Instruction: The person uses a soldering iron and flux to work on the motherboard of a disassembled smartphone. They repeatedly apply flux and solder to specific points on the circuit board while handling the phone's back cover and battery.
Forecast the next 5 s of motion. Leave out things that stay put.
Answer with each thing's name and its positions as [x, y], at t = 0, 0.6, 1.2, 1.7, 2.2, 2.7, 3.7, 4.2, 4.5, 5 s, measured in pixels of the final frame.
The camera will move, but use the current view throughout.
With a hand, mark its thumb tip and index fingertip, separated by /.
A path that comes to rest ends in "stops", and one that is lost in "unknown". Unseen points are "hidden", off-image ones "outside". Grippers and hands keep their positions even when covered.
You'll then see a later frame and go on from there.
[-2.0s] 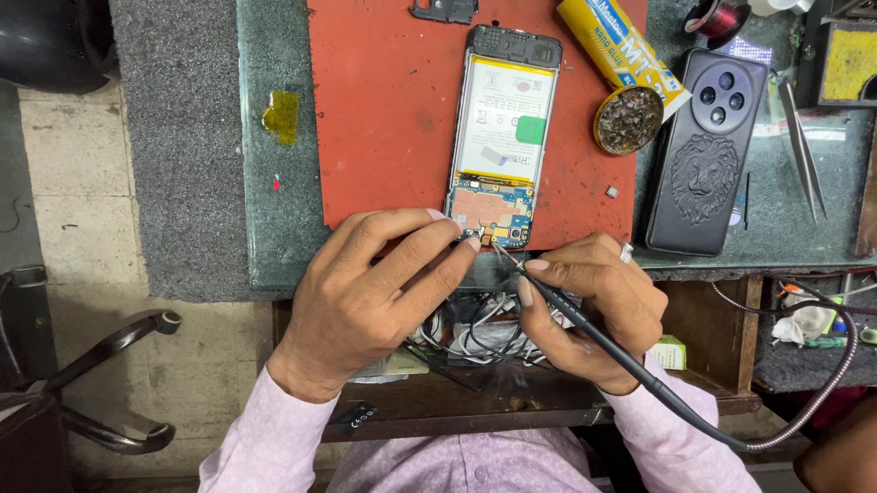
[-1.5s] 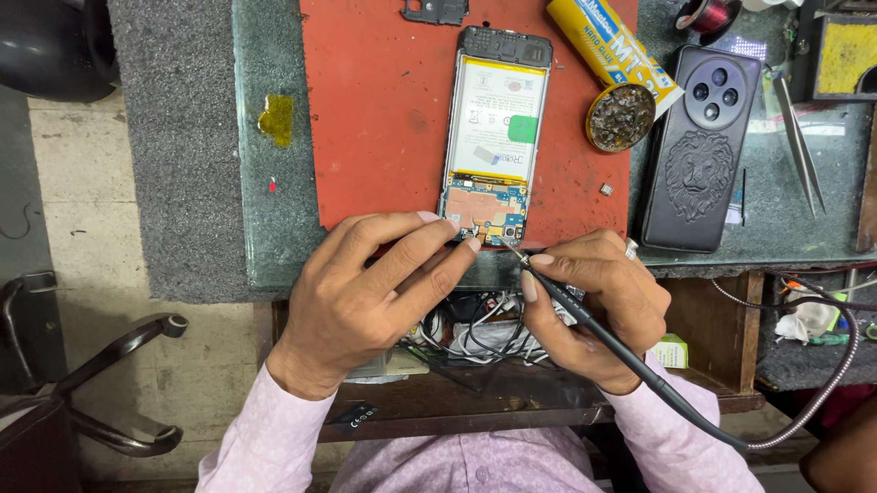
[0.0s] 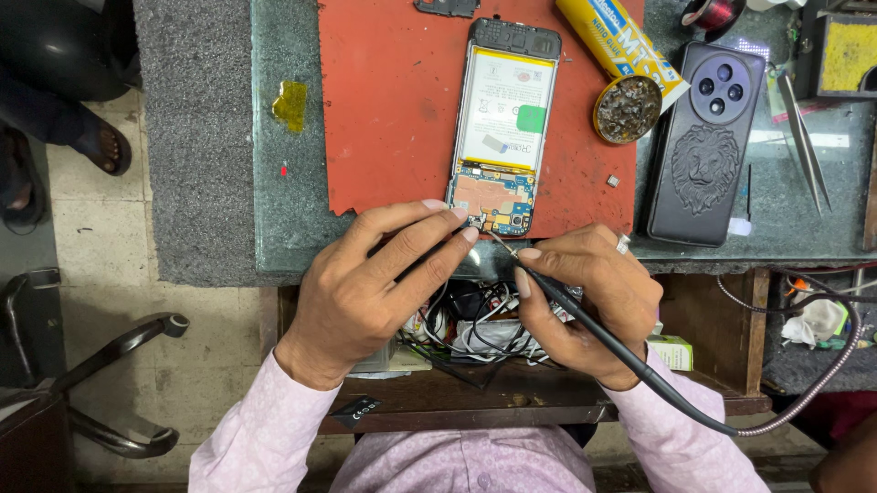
black soldering iron: [598, 330] [600, 307] [615, 292] [628, 291] [627, 287] [622, 276] [662, 276] [667, 310] [680, 309] [672, 296]
left hand: [447, 261]/[471, 229] [463, 252]/[449, 195] [486, 255]/[482, 200] [459, 126]/[468, 72] outside outside outside [452, 113]/[453, 82] [433, 130]/[437, 96] [454, 150]/[450, 127]
right hand: [519, 267]/[534, 255] [533, 240]/[567, 217] [557, 216]/[590, 184] [587, 214]/[597, 189] [581, 214]/[606, 180] [583, 205]/[600, 175] [621, 201]/[638, 176] [638, 233]/[628, 193] [640, 235]/[639, 221] [586, 238]/[601, 224]

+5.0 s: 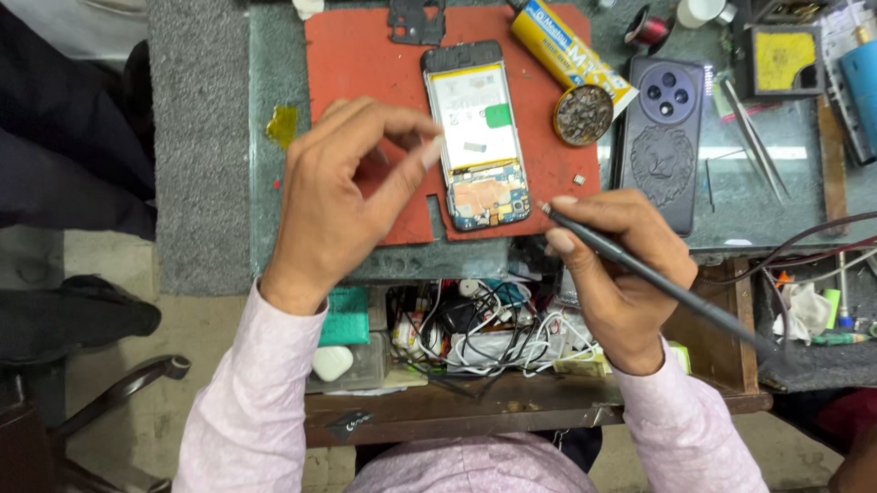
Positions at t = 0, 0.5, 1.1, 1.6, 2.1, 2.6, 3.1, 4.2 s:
black soldering iron: [641, 270] [622, 289] [610, 291] [610, 285] [607, 288] [605, 287] [604, 289] [791, 206]
left hand: [434, 152]/[429, 132] [466, 241]/[479, 185] [474, 235]/[481, 205] [453, 235]/[477, 212] [458, 239]/[480, 214] [456, 237]/[478, 215] [457, 238]/[479, 215] [491, 240]/[495, 210]
right hand: [559, 225]/[571, 211] [544, 243]/[551, 226] [530, 244]/[537, 222] [534, 242]/[544, 222] [530, 243]/[537, 220] [531, 243]/[536, 223] [531, 243]/[536, 226] [812, 166]/[819, 148]

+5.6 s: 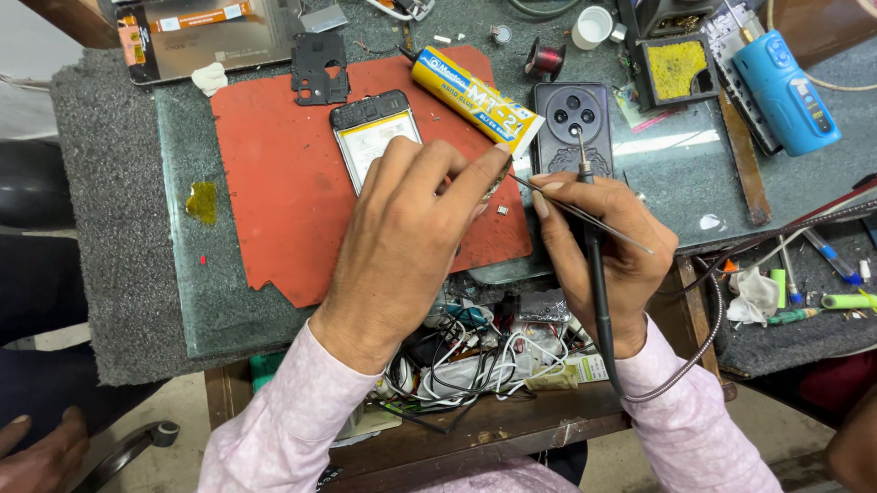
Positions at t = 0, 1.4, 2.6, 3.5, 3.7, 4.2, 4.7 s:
black soldering iron: [595, 253] [615, 259] [554, 311] [523, 329] stops
round flux tin: [496, 170] [361, 154] [262, 189] stops
metal tweezers: [581, 214] [610, 233] [331, 247] [331, 260] stops
left hand: [480, 211]/[500, 150] [371, 200]/[339, 130] [369, 259]/[362, 242] [368, 267]/[352, 254] stops
right hand: [543, 200]/[557, 189] [566, 210]/[587, 203] [524, 281]/[512, 227] [465, 298]/[471, 278] stops

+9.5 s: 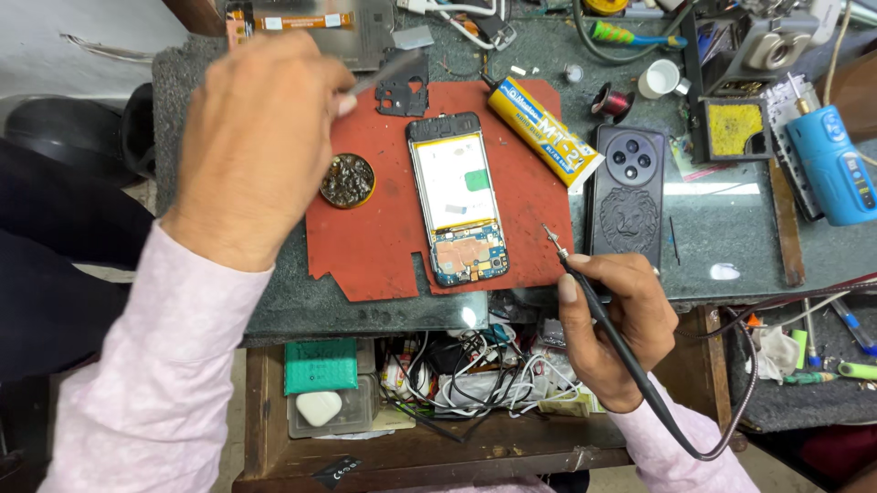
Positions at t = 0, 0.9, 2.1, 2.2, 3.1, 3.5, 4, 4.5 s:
black soldering iron: [610, 329] [647, 315] [642, 309] [552, 300] [521, 280] [495, 258] [608, 306] [594, 333]
disassembled smartphone: [458, 199] [458, 199] [458, 199] [458, 199] [454, 240] [430, 246] [432, 239] [432, 239]
metal tweezers: [370, 79] [367, 129] stops
small black wire spool: hidden hidden [456, 1] [324, 101] [309, 216] [330, 194] [456, 271] [477, 285]
left hand: [351, 97]/[345, 85] [707, 406]/[735, 391] [463, 45]/outside [355, 124]/[336, 66] [310, 224]/[318, 195] [336, 201]/[343, 169] [457, 284]/[462, 224] [476, 305]/[463, 228]
right hand: [567, 277]/[587, 262] [603, 265]/[621, 243] [552, 274]/[614, 249] [474, 287]/[542, 251] [480, 303]/[492, 236] [479, 280]/[454, 223] [534, 269]/[569, 260] [510, 298]/[554, 298]

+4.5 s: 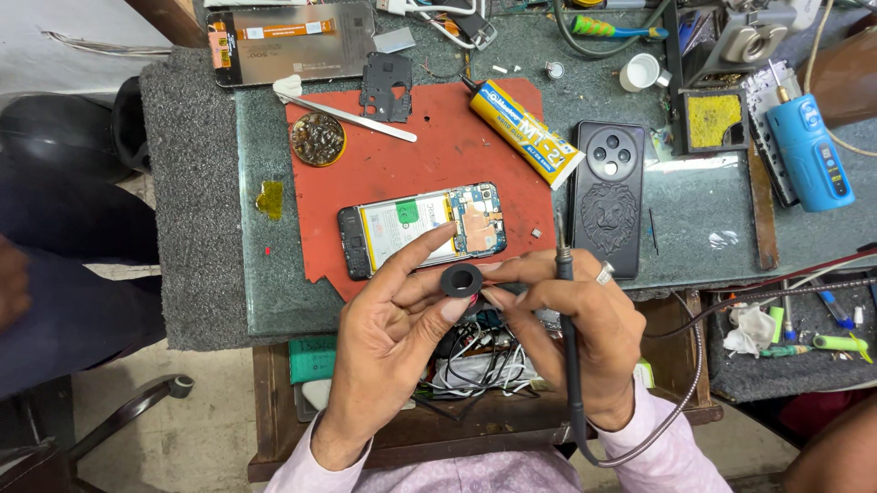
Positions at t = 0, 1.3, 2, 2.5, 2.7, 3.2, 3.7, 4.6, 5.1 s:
black soldering iron: [569, 329] [581, 339] [575, 328] [535, 308] [486, 251] [338, 174] [413, 191] [464, 234] [449, 251]
round flux tin: [318, 140] [318, 140] [318, 140] [318, 140] [318, 140] [296, 154] [364, 171] [376, 157] [376, 157]
small black wire spool: [460, 283] [433, 315] [421, 332] [383, 313] [312, 278] [247, 239] [306, 211] [315, 193] [315, 192]
left hand: [460, 303]/[447, 228] [486, 324]/[478, 305] [468, 321]/[457, 311] [436, 295]/[425, 287] [360, 255]/[349, 249] [287, 210]/[277, 210] [342, 194]/[327, 193] [350, 175]/[334, 174] [349, 175]/[333, 171]
right hand: [492, 296]/[531, 298] [505, 308]/[561, 310] [507, 306]/[549, 306] [467, 282]/[510, 284] [423, 230]/[442, 210] [319, 169]/[299, 148] [383, 184]/[366, 164] [414, 200]/[422, 174] [405, 210]/[415, 193]

